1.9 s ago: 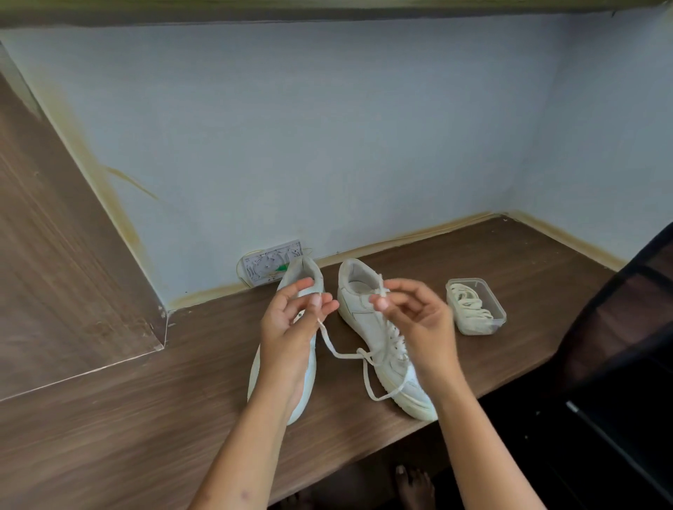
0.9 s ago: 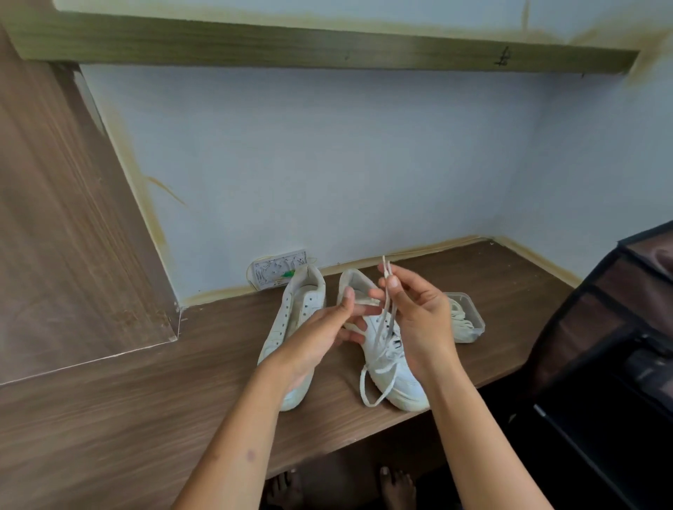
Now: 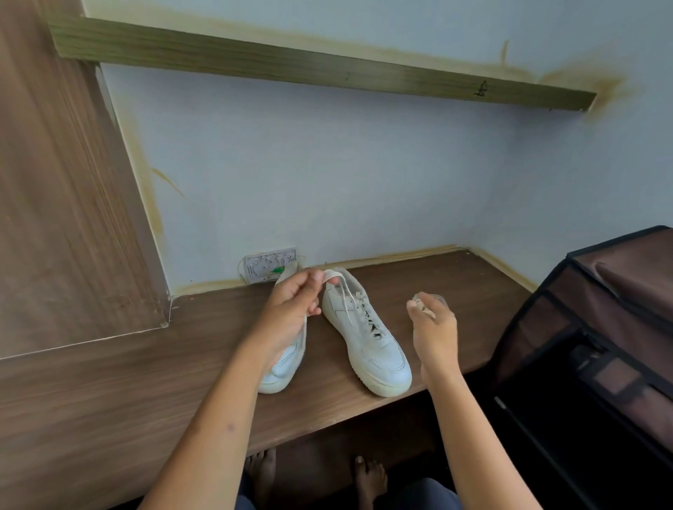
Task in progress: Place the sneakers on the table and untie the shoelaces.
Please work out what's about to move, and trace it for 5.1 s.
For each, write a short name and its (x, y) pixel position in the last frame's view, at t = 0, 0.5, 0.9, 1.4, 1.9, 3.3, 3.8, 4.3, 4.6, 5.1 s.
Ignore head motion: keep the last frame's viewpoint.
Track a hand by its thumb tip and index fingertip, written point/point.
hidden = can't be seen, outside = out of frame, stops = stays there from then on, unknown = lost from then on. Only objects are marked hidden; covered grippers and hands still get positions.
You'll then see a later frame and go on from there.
white shoelace: (336, 279) (319, 328) (320, 272) (234, 285) (201, 314) (229, 334) stops
white sneaker: (367, 335) (367, 335) (367, 335) (367, 335) (367, 335) (342, 347) stops
white shoelace: (367, 318) (367, 318) (367, 318) (367, 318) (367, 318) (344, 331) (347, 320) (344, 323) (346, 323) (346, 317)
left hand: (323, 273)/(342, 280) (324, 272)/(327, 268) (306, 267)/(316, 295) (225, 277)/(237, 288) (243, 314)/(217, 308) (347, 309)/(344, 305) (302, 269)/(309, 270) (321, 297)/(318, 270) (346, 306)/(345, 304) (343, 308)/(343, 318)
right hand: (409, 301)/(412, 291) (328, 287)/(326, 295) (372, 259)/(359, 247) (307, 315)/(304, 307) (338, 328)/(331, 325) (333, 356)/(355, 344) (333, 356)/(356, 343) (352, 310)/(344, 303) (356, 322)/(346, 311) (346, 317)/(348, 315)

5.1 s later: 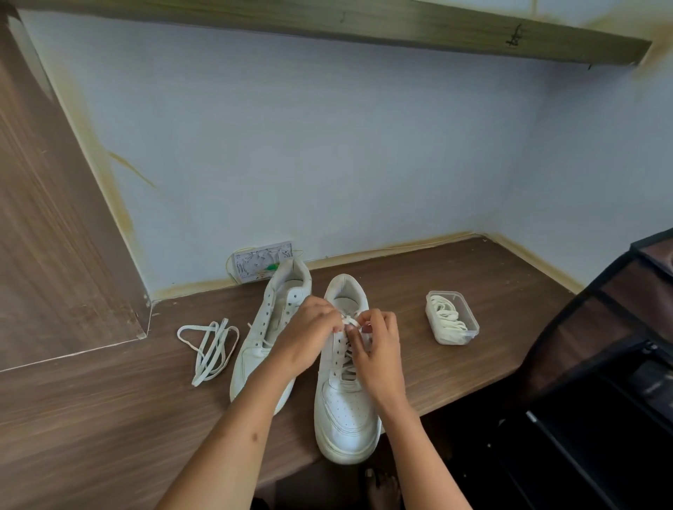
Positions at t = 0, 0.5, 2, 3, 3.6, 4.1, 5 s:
white sneaker: (346, 368) (346, 367) (340, 362) (335, 359) (336, 360) (336, 359) (352, 345)
left hand: (345, 318)/(346, 329) (277, 291)/(277, 299) (344, 327)/(340, 336) (326, 300)/(330, 329) (312, 301)/(314, 311) (319, 306)/(319, 294) (275, 274)/(280, 280)
right hand: (349, 326)/(352, 323) (419, 314)/(408, 321) (317, 369)/(364, 329) (316, 367)/(362, 327) (316, 366)/(360, 326) (316, 370)/(355, 325) (356, 363)/(371, 322)

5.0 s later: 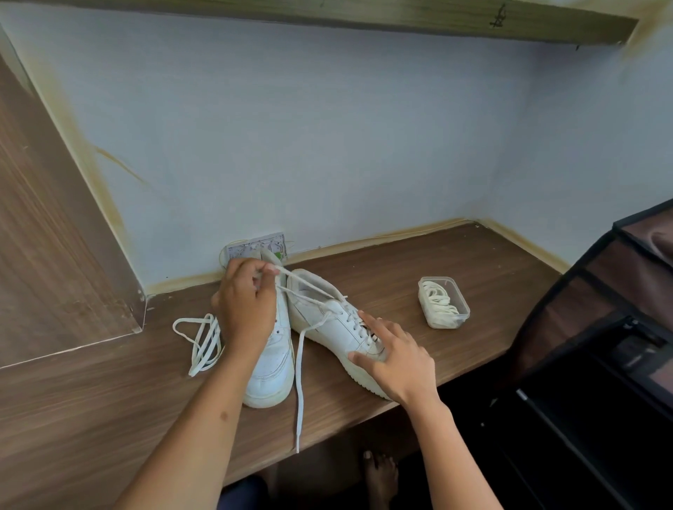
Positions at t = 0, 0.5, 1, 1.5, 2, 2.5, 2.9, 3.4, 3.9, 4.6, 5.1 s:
white sneaker: (345, 331) (347, 336) (344, 337) (339, 349) (331, 355) stops
white shoelace: (339, 313) (351, 325) (347, 325) (340, 333) (330, 333) (333, 325) (328, 328) (335, 327) (336, 324) (334, 332) (333, 337)
left hand: (266, 264)/(271, 270) (324, 290)/(320, 293) (316, 285)/(316, 290) (317, 299)/(317, 271) (343, 348)/(335, 296) (344, 350)/(331, 295) (341, 347)/(330, 295) (344, 348)/(330, 295) (344, 349)/(329, 295) (342, 347)/(323, 294) (335, 336)/(327, 292)
right hand: (349, 349)/(363, 309) (348, 353)/(361, 315) (340, 353)/(358, 315) (356, 331)/(359, 333) (337, 313)/(337, 299) (360, 302)/(355, 305) (335, 309)/(333, 304) (366, 297)/(371, 282) (402, 301)/(393, 302) (422, 297)/(410, 297) (329, 314)/(326, 313)

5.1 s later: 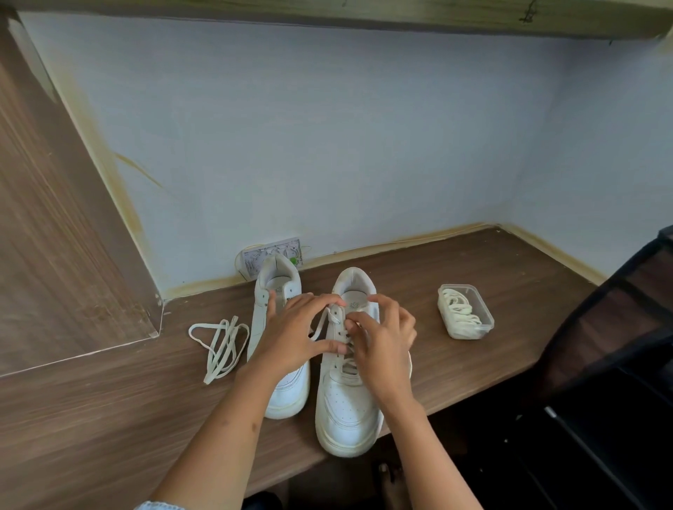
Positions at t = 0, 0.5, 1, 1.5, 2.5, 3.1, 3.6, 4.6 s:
white sneaker: (348, 362) (355, 360) (355, 360) (355, 359) (362, 355) (361, 351) stops
white shoelace: (350, 347) (357, 341) (361, 335) (359, 331) (367, 337) (366, 343) (359, 340) (363, 345)
left hand: (353, 346)/(344, 300) (354, 343)/(342, 299) (356, 343)/(345, 299) (356, 343)/(344, 298) (361, 341)/(341, 298) (360, 312)/(359, 310) (342, 323)/(335, 332) (360, 311)/(359, 322)
right hand: (346, 323)/(343, 321) (380, 318)/(369, 304) (413, 311)/(413, 306) (426, 313)/(416, 309) (407, 321)/(416, 303) (341, 363)/(380, 333) (339, 358)/(377, 326) (338, 357)/(376, 324)

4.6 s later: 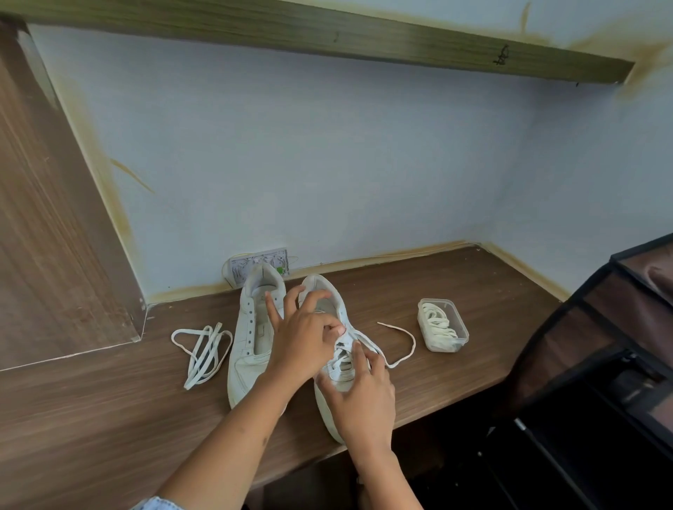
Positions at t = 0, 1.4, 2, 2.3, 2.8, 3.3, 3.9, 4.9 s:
left hand: (342, 320)/(340, 331) (339, 322)/(338, 329) (324, 318)/(315, 314) (330, 323)/(322, 329) (266, 297)/(269, 297) (268, 330)/(283, 306) (347, 317)/(334, 320) (333, 329)/(319, 339)

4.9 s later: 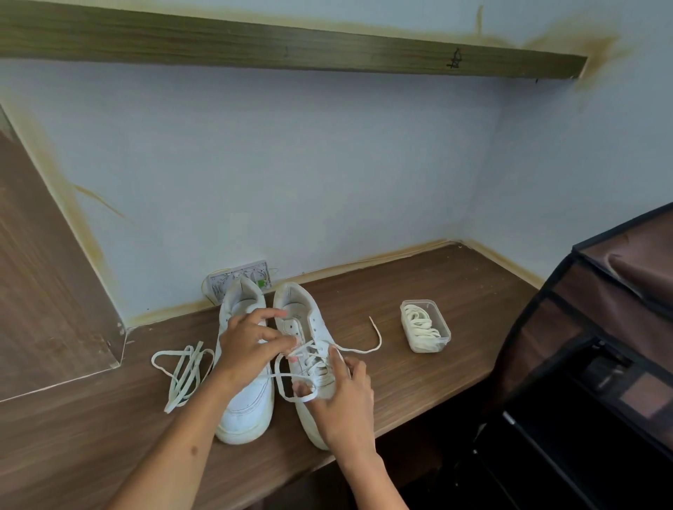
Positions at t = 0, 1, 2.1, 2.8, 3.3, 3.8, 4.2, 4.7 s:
white shoelace: (312, 360) (312, 361) (312, 361) (308, 360) (306, 361) (299, 366) (299, 361) (312, 355)
left hand: (309, 340)/(297, 351) (298, 337)/(286, 329) (285, 325)/(285, 328) (263, 324)/(261, 330) (261, 345)/(258, 349) (306, 335)/(295, 336) (270, 329)/(263, 341) (311, 351)/(299, 314)
right hand: (297, 377)/(334, 339) (295, 376)/(332, 339) (294, 377)/(332, 340) (294, 375)/(332, 339) (302, 381)/(329, 342) (314, 345)/(320, 351) (320, 341)/(321, 341) (329, 340)/(322, 338)

